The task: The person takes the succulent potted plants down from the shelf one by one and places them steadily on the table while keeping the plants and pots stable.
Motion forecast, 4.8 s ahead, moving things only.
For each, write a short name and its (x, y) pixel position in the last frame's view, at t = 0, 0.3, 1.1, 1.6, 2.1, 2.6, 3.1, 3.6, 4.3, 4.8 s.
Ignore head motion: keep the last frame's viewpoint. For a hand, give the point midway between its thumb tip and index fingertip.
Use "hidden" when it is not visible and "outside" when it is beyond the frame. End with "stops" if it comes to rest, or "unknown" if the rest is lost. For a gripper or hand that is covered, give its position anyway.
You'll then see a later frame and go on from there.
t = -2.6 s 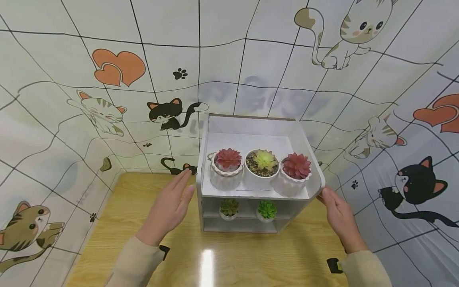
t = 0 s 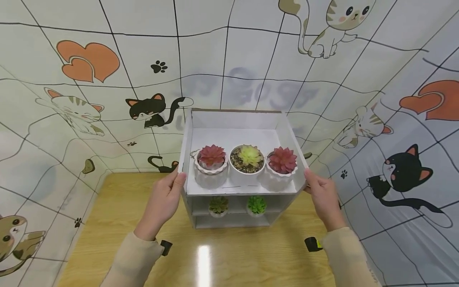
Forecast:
white tiered shelf: (240, 169) (239, 169) (224, 170) (218, 169) stops
left hand: (186, 168) (185, 168) (167, 170) (159, 171) (159, 166) (161, 166) stops
right hand: (307, 171) (306, 170) (289, 172) (282, 172) (281, 172) (282, 171) (282, 171) (284, 171) (283, 162) (275, 162)

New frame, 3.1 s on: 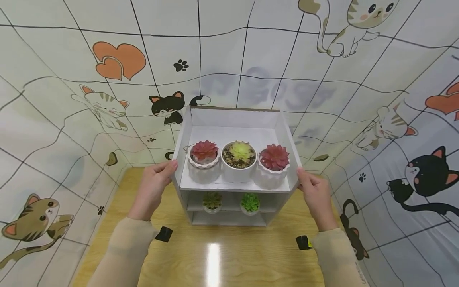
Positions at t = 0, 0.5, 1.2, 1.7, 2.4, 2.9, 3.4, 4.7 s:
right hand: (298, 169) (300, 169) (299, 160) (292, 159) (280, 162) (278, 161) stops

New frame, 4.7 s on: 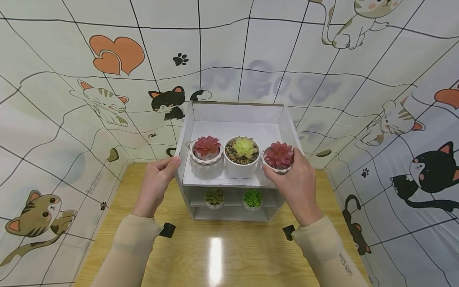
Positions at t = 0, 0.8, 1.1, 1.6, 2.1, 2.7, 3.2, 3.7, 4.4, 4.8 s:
red succulent in white pot: (278, 161) (280, 163) (280, 164) (280, 168) (282, 173) (283, 182) (284, 186) (285, 189) (286, 193) (287, 195)
right hand: (278, 160) (281, 161) (281, 162) (282, 166) (284, 171) (286, 179) (287, 184) (286, 187) (289, 190) (291, 192)

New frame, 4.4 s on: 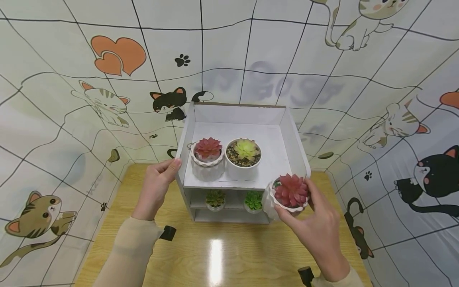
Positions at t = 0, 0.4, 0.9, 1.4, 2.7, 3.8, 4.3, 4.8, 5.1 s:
red succulent in white pot: (288, 196) (290, 198) (290, 201) (291, 207) (290, 219) (287, 225) (284, 226) (283, 228) (281, 229)
right hand: (291, 193) (294, 195) (295, 197) (295, 204) (295, 217) (293, 224) (290, 226) stops

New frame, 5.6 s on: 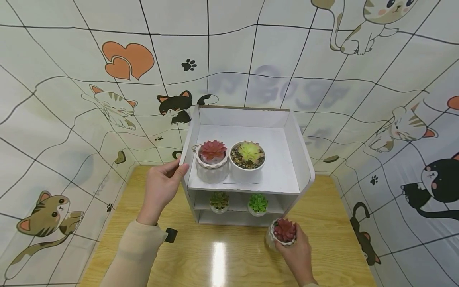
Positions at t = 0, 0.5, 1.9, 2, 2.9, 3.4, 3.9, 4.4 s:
right hand: (288, 233) (287, 234) (282, 236) (282, 236) (280, 237) (283, 237) (285, 230) (284, 222)

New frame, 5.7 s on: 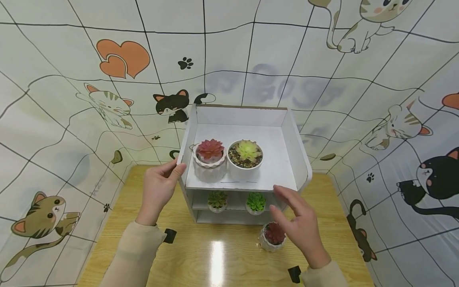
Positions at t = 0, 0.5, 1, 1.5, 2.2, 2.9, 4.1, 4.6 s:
yellow-green succulent in round white pot: (245, 158) (245, 158) (245, 158) (245, 158) (245, 157) (245, 157) (252, 160) (258, 163)
right hand: (276, 198) (271, 184) (266, 168) (258, 160) (253, 156) (250, 154) (256, 158) (261, 162)

